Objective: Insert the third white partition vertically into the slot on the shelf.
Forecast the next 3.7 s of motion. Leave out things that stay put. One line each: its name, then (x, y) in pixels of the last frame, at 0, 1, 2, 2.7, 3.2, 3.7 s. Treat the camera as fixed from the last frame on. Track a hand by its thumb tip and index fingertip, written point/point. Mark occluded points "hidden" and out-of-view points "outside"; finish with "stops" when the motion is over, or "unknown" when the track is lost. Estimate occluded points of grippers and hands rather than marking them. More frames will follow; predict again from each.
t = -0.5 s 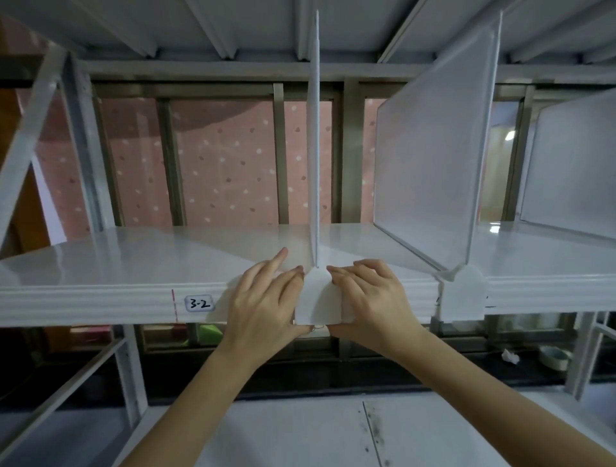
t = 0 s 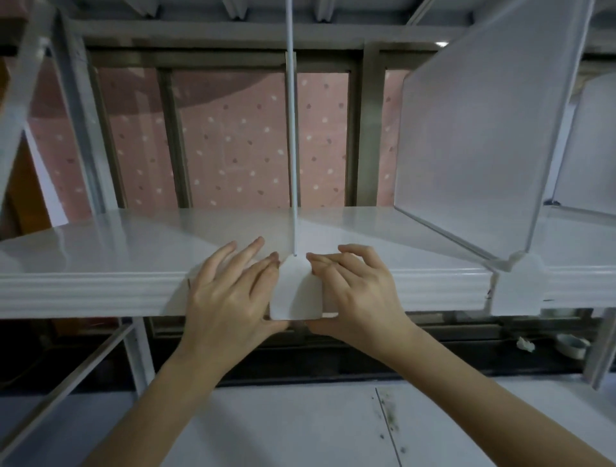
white shelf partition with clip base: (293, 168) (254, 184) (227, 192) (205, 186) (189, 182) (183, 164)
left hand: (290, 301)/(262, 259) (246, 304)/(230, 268) (206, 314)/(200, 280) unknown
right hand: (304, 309)/(317, 263) (266, 304)/(275, 263) (246, 297)/(247, 263) unknown

